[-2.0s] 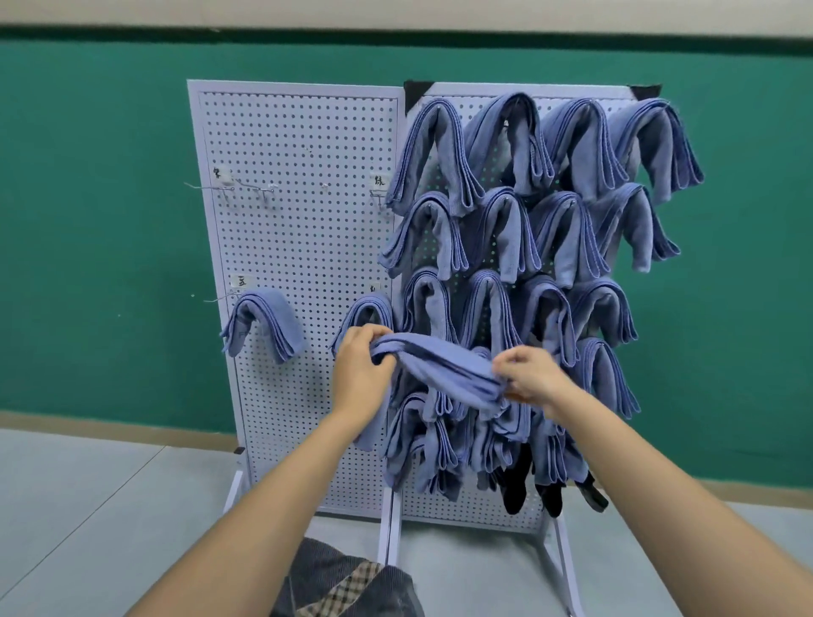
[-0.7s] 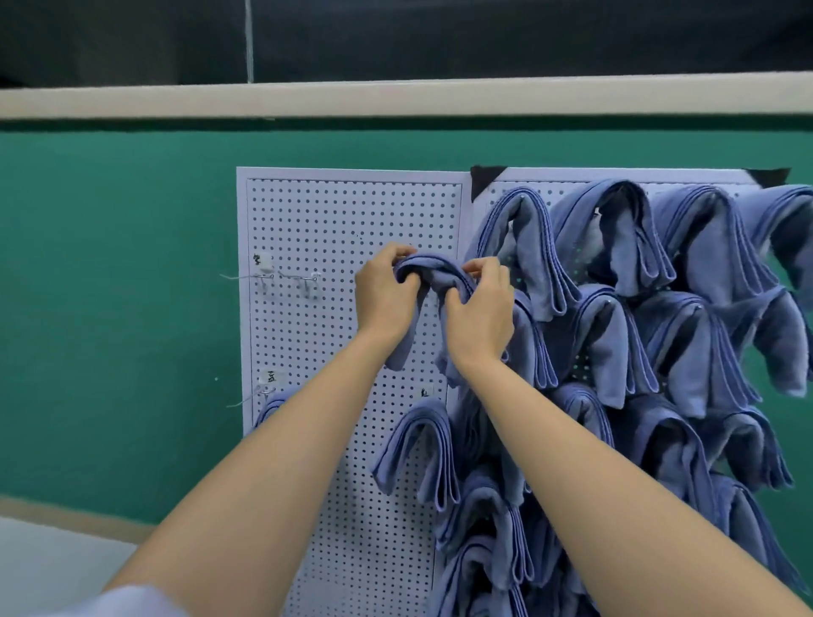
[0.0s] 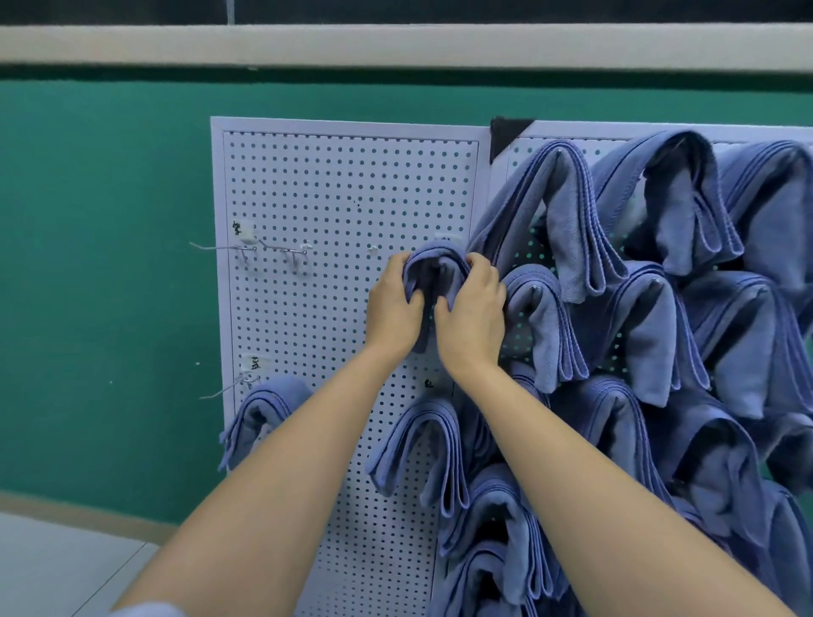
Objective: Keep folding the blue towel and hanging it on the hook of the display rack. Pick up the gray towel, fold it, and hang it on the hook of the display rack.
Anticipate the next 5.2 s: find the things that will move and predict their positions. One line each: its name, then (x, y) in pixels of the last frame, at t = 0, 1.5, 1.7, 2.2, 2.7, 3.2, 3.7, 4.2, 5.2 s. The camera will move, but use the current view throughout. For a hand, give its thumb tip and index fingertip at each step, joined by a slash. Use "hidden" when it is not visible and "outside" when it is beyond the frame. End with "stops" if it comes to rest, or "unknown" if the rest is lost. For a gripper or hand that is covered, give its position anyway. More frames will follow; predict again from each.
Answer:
blue towel: (434, 265) hidden hidden hidden hidden (434, 284) stops
left hand: (417, 287)/(418, 256) outside outside outside outside outside outside outside outside
right hand: (445, 295)/(472, 256) outside outside outside outside outside outside outside outside

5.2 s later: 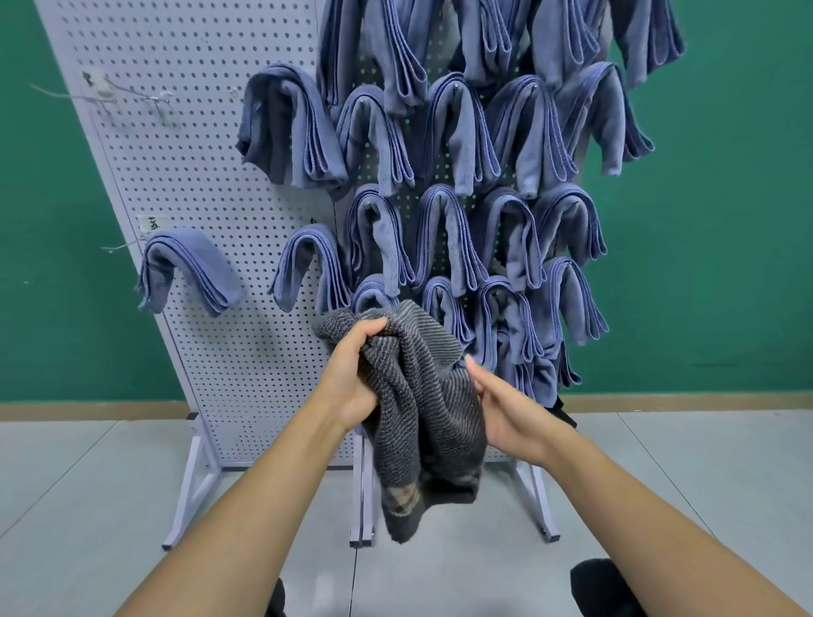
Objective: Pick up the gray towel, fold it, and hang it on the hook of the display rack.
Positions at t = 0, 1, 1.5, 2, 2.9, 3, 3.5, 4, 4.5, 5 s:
gray towel with plaid band: (419, 405) (435, 414) (432, 443) (428, 440) (407, 454) (410, 467) (435, 468) (417, 460) (434, 451) (453, 438)
left hand: (393, 324)/(413, 327) (338, 363)/(345, 362) (313, 350)/(326, 355) (304, 364)/(312, 352) (292, 370)/(300, 381) (316, 360)/(319, 368) (424, 357)/(422, 352) (419, 350)/(422, 364) (384, 344)/(401, 347) (434, 352)/(449, 354)
right hand: (462, 362)/(428, 383) (525, 356)/(510, 350) (549, 358)/(537, 356) (548, 366)/(542, 351) (515, 369)/(520, 380) (502, 366)/(504, 373) (439, 365)/(444, 363) (472, 370)/(476, 351) (482, 365)/(473, 360) (475, 385)/(486, 339)

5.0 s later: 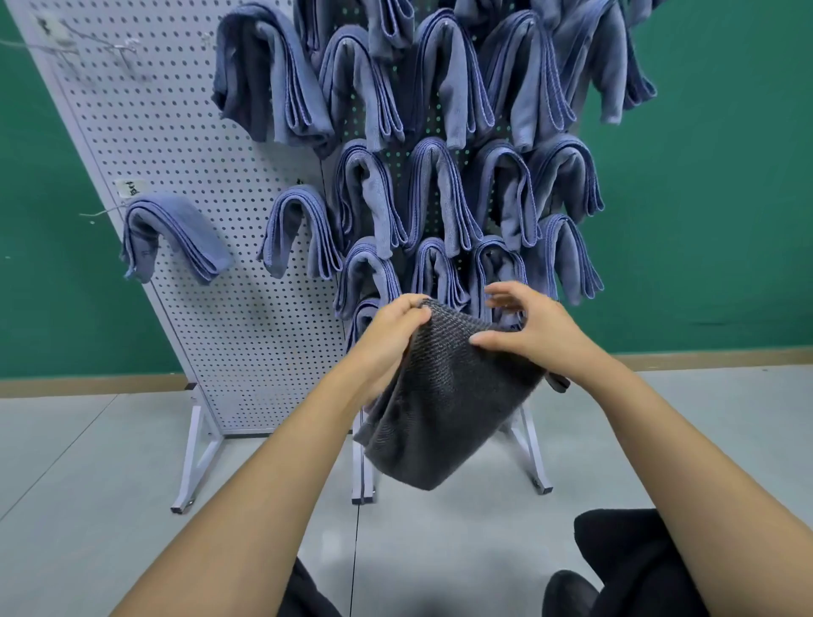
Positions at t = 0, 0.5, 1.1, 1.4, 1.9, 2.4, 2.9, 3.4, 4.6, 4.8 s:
gray towel with plaid band: (447, 394) (476, 417) (490, 275) (447, 326) (386, 329) (362, 270) (367, 276) (378, 269) (362, 231) (347, 237)
left hand: (427, 311)/(443, 312) (413, 327)/(410, 323) (395, 340)/(415, 351) (331, 314)/(344, 323) (266, 303)/(280, 300) (215, 264)/(223, 248) (245, 244)/(242, 257) (256, 317)/(266, 294) (335, 234)/(337, 206) (328, 216)/(322, 197)
right hand: (469, 342)/(480, 297) (442, 314)/(473, 326) (548, 128)/(548, 164) (546, 250)/(536, 272) (493, 302)/(485, 309) (488, 260)/(480, 253) (486, 235)/(478, 252) (473, 187)/(463, 182) (476, 223)/(462, 228) (457, 241)/(449, 240)

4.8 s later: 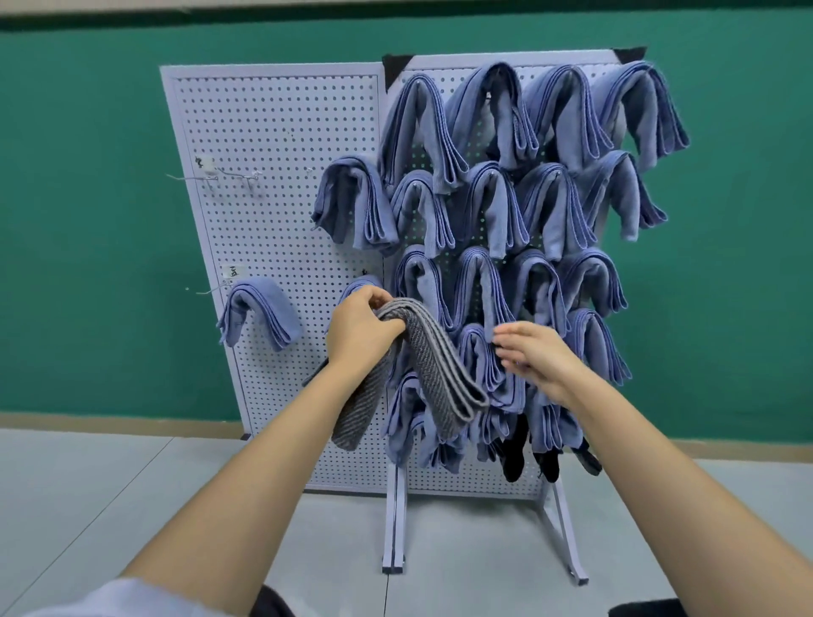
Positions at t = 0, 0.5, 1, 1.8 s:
gray towel with plaid band: (412, 333) (395, 317) (294, 258) (213, 137)
left hand: (398, 317)/(395, 303) (384, 323)/(374, 305) (274, 269)/(275, 257) (180, 136)/(185, 121)
right hand: (497, 338)/(490, 335) (414, 317)/(402, 297) (321, 254)/(313, 239) (233, 143)/(228, 122)

